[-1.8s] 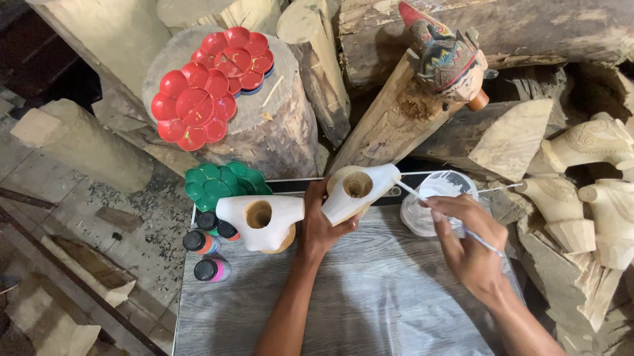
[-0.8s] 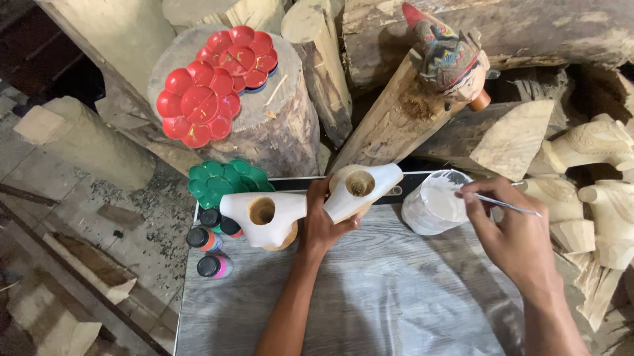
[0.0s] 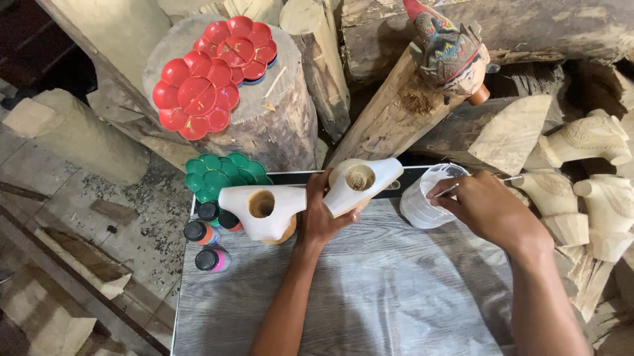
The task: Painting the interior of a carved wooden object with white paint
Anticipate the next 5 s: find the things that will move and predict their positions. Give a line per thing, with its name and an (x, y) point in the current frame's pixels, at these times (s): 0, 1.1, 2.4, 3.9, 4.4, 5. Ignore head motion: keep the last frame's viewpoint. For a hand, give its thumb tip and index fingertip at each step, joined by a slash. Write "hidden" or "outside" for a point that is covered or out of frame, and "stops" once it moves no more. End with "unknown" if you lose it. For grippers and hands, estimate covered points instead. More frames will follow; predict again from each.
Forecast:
thin paintbrush: (454, 188) (450, 196) (447, 210) (440, 215) (433, 217) (461, 188)
right hand: (434, 203)/(429, 201) (430, 197)/(428, 195) (426, 201)/(423, 201) (424, 208)/(420, 208) (415, 211)/(411, 210) (445, 183)/(439, 181)

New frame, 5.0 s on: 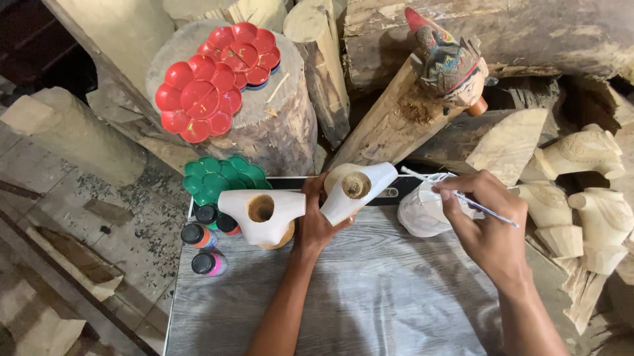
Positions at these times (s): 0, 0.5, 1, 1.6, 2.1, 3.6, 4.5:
thin paintbrush: (461, 197) (446, 206) (439, 200) (441, 234) (429, 247) (441, 217) (444, 219)
left hand: (355, 215)/(328, 174) (353, 214)/(328, 174) (354, 213)/(326, 172) (354, 207)/(332, 169) (353, 205)/(339, 172) stops
right hand: (445, 191)/(439, 190) (431, 201)/(424, 201) (419, 196)/(416, 194) (433, 231)/(430, 226) (424, 246)/(422, 243) (429, 213)/(429, 210) (429, 216)/(428, 210)

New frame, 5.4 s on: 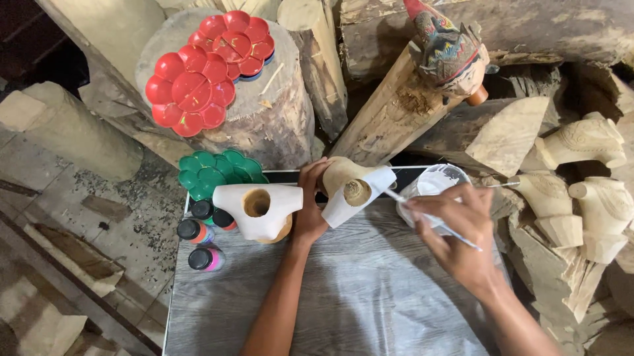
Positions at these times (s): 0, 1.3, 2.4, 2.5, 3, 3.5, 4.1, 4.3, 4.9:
thin paintbrush: (433, 220) (427, 212) (439, 210) (427, 226) (423, 230) (441, 214) (423, 221) (438, 207) (416, 216)
right hand: (413, 213)/(411, 211) (411, 210)/(404, 205) (430, 206)/(426, 202) (415, 223)/(412, 222) (409, 227)/(407, 224) (428, 212)/(428, 207) (410, 215)/(405, 214) (427, 202)/(424, 199) (405, 212)/(402, 209)

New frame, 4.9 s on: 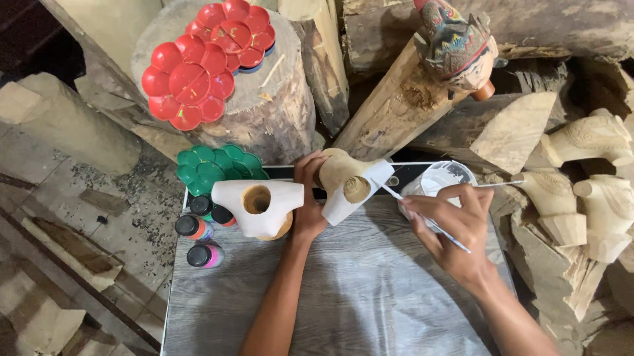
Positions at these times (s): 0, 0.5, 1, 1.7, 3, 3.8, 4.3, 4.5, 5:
thin paintbrush: (421, 215) (432, 210) (436, 193) (436, 183) (433, 184) (434, 176) (440, 180) (429, 184) (432, 183)
right hand: (409, 211)/(406, 208) (419, 203)/(416, 202) (424, 189)/(423, 188) (413, 186)/(410, 182) (408, 187)/(401, 180) (417, 178)/(414, 173) (414, 182)/(410, 173) (401, 187)/(395, 179) (405, 183)/(400, 180)

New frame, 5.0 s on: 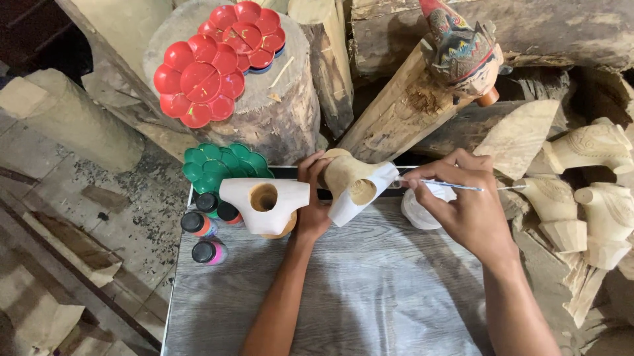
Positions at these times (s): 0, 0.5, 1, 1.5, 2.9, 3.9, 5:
thin paintbrush: (437, 183) (428, 189) (442, 186) (439, 181) (457, 197) (439, 187) (454, 169)
right hand: (411, 183)/(406, 180) (403, 193)/(397, 185) (416, 186)/(408, 180) (415, 182)/(409, 179) (432, 198)/(431, 191) (410, 185)/(411, 184) (439, 170)/(439, 169)

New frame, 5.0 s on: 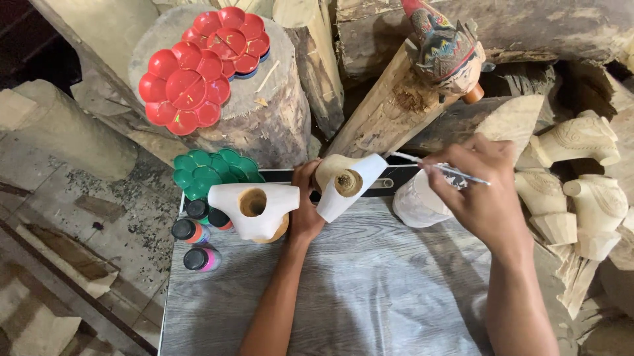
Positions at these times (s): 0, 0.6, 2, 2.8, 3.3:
thin paintbrush: (440, 167) (439, 167) (431, 172) (438, 182) (437, 176)
right hand: (425, 169)/(426, 168) (425, 168)/(424, 166) (416, 171)/(417, 169) (410, 183)/(409, 181) (411, 177)/(409, 177)

